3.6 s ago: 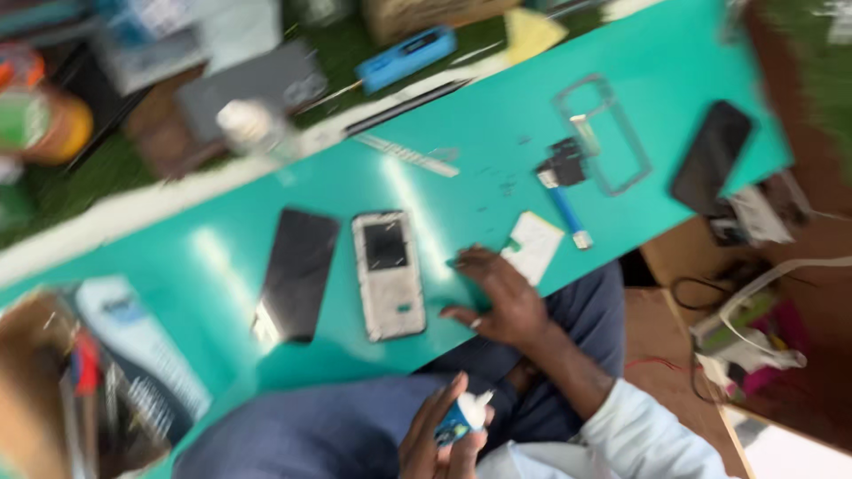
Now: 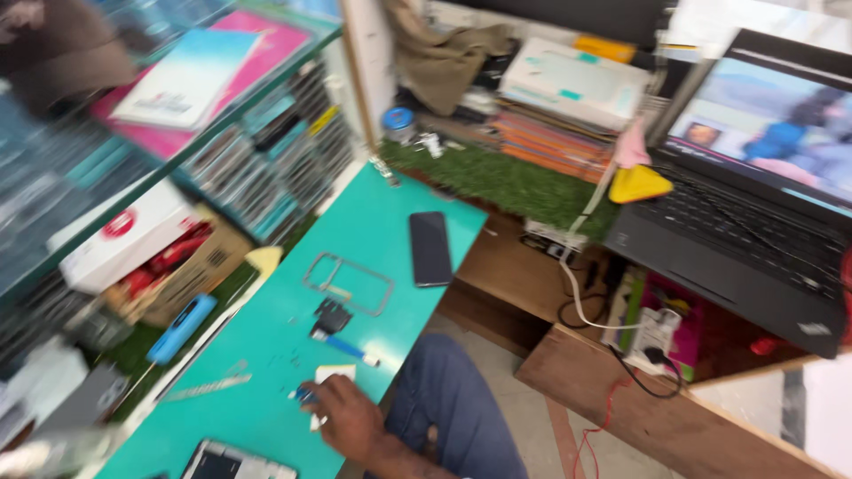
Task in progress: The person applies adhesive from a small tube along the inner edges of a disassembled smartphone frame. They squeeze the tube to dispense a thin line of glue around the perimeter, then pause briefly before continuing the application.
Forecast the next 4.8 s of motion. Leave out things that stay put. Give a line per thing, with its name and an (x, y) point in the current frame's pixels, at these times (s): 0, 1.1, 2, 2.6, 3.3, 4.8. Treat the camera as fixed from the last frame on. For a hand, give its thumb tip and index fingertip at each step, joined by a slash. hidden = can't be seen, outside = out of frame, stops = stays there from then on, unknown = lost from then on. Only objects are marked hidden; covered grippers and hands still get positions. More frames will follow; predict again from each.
small blue glue tube: (306, 395) (315, 386) (322, 375) (326, 374) (271, 418) (233, 432)
silver and black smartphone frame: (240, 467) (264, 469) (283, 466) (290, 451) (282, 452) (276, 456)
left hand: (180, 475)/(180, 459) outside/(187, 419) outside/(217, 428) outside/(206, 432) outside/(195, 434) outside/(190, 451)
right hand: (318, 416)/(303, 388) (314, 393)/(310, 373) (321, 380)/(321, 362) (321, 381)/(327, 363) (270, 423)/(271, 399) (244, 439)/(224, 422)

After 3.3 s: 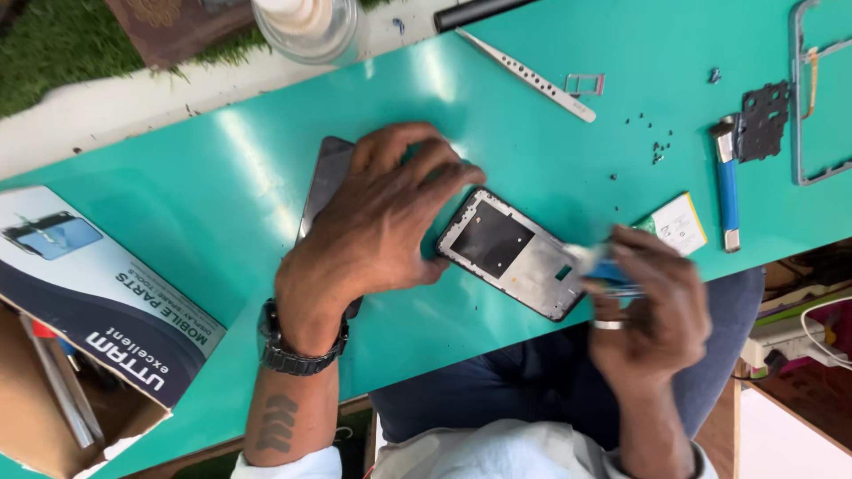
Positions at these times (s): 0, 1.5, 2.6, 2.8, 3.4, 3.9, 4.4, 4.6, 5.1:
small blue glue tube: (606, 270) (520, 217) (511, 228) (517, 232) (507, 240) (501, 244) (541, 252) (508, 267) (497, 260)
silver and black smartphone frame: (516, 254) (511, 255) (504, 262) (504, 265) (505, 266) (507, 267) (526, 258) (530, 246) (534, 243)
left hand: (437, 260)/(477, 180) (435, 254)/(461, 198) (427, 251)/(462, 194) (419, 260)/(473, 194) (428, 256)/(481, 194) (423, 250)/(477, 190) (439, 257)/(476, 189) stops
right hand: (596, 270)/(625, 246) (519, 231)/(525, 201) (512, 230)/(523, 209) (517, 229)/(525, 211) (530, 253)/(513, 221) (525, 249)/(506, 223) (521, 259)/(547, 230) (507, 262)/(525, 243) (502, 260)/(514, 243)

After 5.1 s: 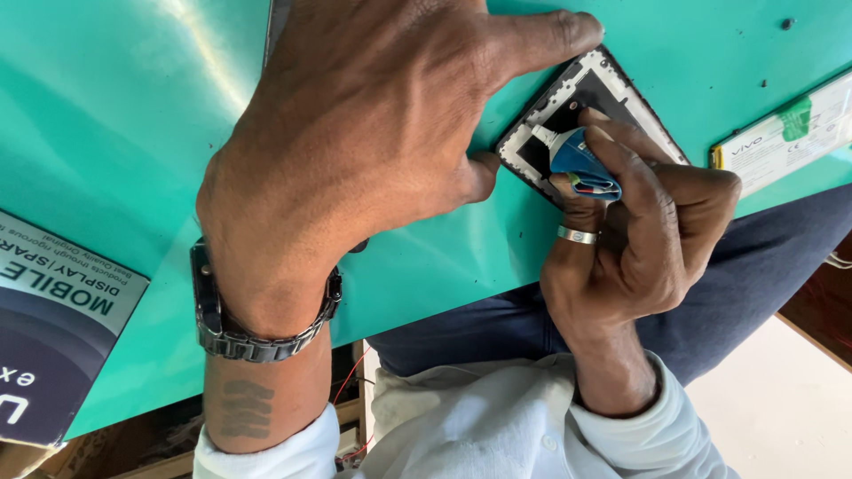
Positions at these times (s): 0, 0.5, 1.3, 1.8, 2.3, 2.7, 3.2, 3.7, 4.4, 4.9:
small blue glue tube: (578, 161) (572, 165) (563, 170) (562, 176) (560, 181) (564, 177) (560, 181) (552, 187) stops
silver and black smartphone frame: (606, 133) (603, 132) (599, 130) (599, 135) (595, 138) (592, 140) stops
left hand: (474, 151)/(560, 38) (479, 144)/(573, 27) (462, 129)/(531, 62) (419, 152)/(441, 123) unknown
right hand: (585, 161)/(613, 135) (596, 178)/(606, 144) (580, 190)/(595, 144) (557, 230)/(592, 152) (560, 235)/(592, 156) (575, 204)/(591, 156) (569, 208)/(587, 159) (565, 217)/(581, 164) (565, 212)/(577, 167) (568, 204)/(578, 161)

